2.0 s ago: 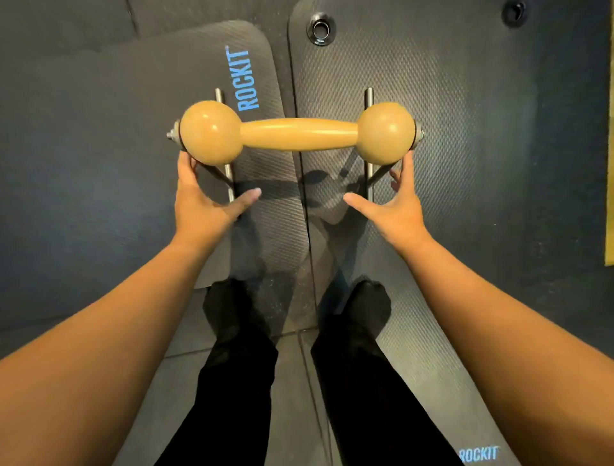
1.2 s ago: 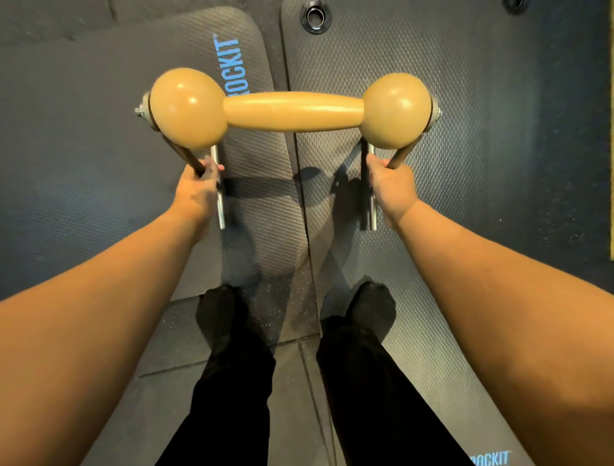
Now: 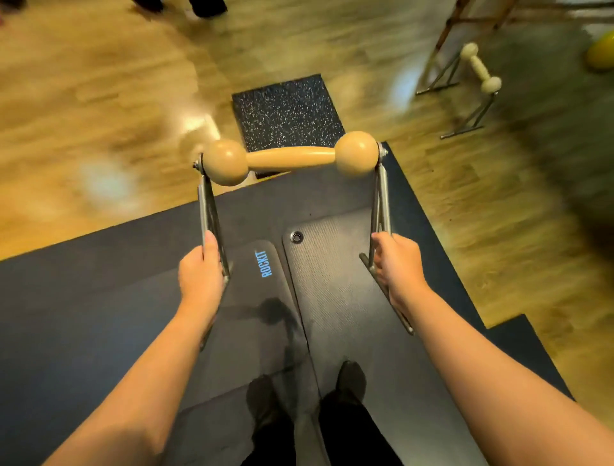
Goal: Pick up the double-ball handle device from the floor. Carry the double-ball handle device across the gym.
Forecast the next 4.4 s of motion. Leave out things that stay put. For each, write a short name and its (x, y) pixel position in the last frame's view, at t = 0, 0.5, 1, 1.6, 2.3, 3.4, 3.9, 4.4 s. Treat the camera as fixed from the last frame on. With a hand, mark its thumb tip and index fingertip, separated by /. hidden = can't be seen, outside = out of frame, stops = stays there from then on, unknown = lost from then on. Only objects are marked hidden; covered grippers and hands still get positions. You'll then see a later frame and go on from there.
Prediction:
right hand: (374, 240)/(387, 250) outside unknown

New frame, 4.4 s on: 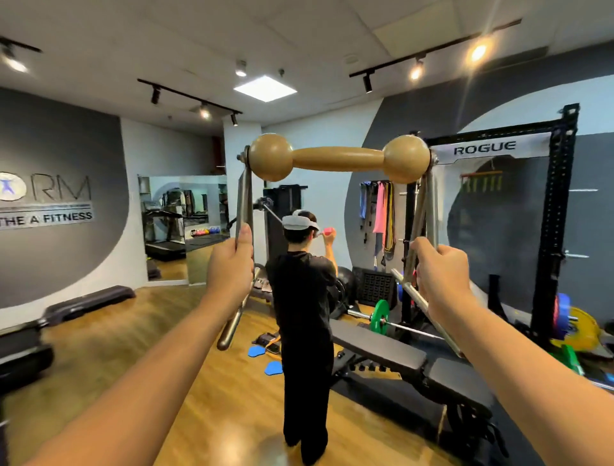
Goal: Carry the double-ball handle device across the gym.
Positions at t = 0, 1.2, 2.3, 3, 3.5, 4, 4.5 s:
wooden double-ball roller on metal legs: (338, 159) (152, 206) (99, 213) (64, 208) (68, 209) (64, 209) (62, 208)
left hand: (244, 224)/(246, 260) (66, 271)/(73, 300) (52, 251)/(51, 270) (16, 236)/(26, 249) (34, 233)/(44, 243) (37, 230)/(42, 238) (36, 224)/(40, 233)
right hand: (414, 243)/(423, 262) (217, 257)/(222, 266) (146, 244)/(152, 249) (105, 233)/(108, 241) (104, 229)/(105, 235) (95, 226)/(97, 232) (90, 225)/(90, 228)

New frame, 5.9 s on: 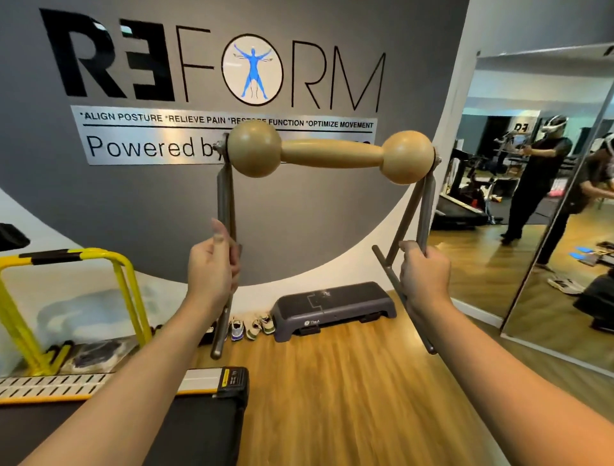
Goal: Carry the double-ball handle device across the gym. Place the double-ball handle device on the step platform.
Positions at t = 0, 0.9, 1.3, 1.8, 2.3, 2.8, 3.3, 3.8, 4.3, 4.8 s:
wooden double-ball roller on metal legs: (331, 154) (315, 156) (314, 168) (318, 196) (311, 227) (311, 261) (311, 274) (315, 276) (315, 281) (316, 284)
left hand: (219, 213)/(237, 257) (269, 182)/(277, 196) (279, 189)/(285, 200) (294, 213)/(296, 216) (294, 241)/(294, 245) (295, 279)/(297, 281) unknown
right hand: (400, 240)/(397, 253) (347, 189)/(347, 196) (344, 192)/(344, 199) (344, 207)/(347, 214) (333, 241)/(334, 247) (332, 275)/(336, 277) (332, 286)/(333, 290) (333, 290)/(335, 295) (333, 292)/(334, 294) (328, 295)/(330, 298)

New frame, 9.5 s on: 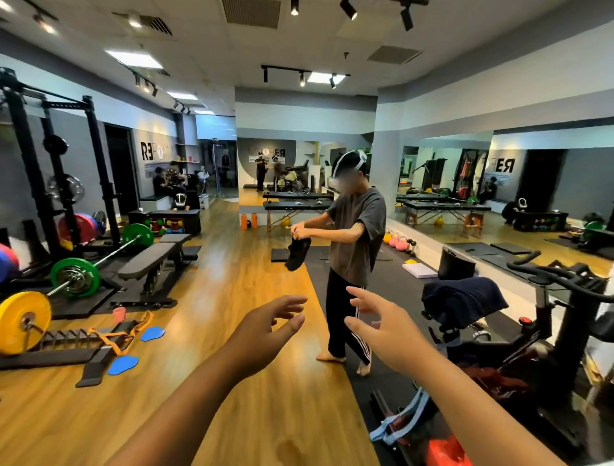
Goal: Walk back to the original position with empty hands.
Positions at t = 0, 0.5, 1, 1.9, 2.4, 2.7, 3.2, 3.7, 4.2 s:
left hand: (300, 316)/(306, 299) (293, 254)/(298, 246) (311, 232)/(315, 225) (300, 183)/(302, 180) (305, 177)/(306, 174) (304, 174)/(305, 171) (297, 174)/(297, 171) (293, 174)/(293, 172) (293, 176)/(293, 174)
right hand: (346, 316)/(347, 284) (328, 260)/(327, 241) (333, 234)/(333, 221) (313, 185)/(314, 178) (314, 176)/(316, 171) (313, 173)/(314, 168) (304, 174)/(305, 170) (300, 174)/(301, 171) (298, 175)/(299, 172)

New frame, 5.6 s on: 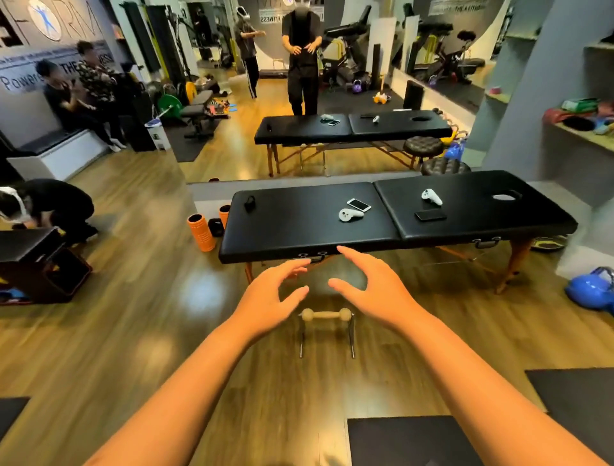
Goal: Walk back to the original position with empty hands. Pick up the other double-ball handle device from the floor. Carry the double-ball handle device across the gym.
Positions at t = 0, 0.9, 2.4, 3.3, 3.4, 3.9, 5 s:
pale wooden double-ball roller on metal legs: (326, 315) (326, 315) (326, 316) (327, 307) (323, 304) (299, 275) (164, 154)
left hand: (307, 289)/(310, 261) (336, 267)/(337, 253) (304, 336)/(305, 337) (300, 337)/(303, 343) (297, 333)/(301, 342) (275, 312)/(279, 322) (155, 224)/(160, 239)
right hand: (330, 281)/(338, 246) (340, 258)/(345, 248) (344, 336)/(348, 338) (355, 335)/(357, 338) (353, 334)/(356, 337) (336, 299)/(338, 306) (240, 181)/(246, 193)

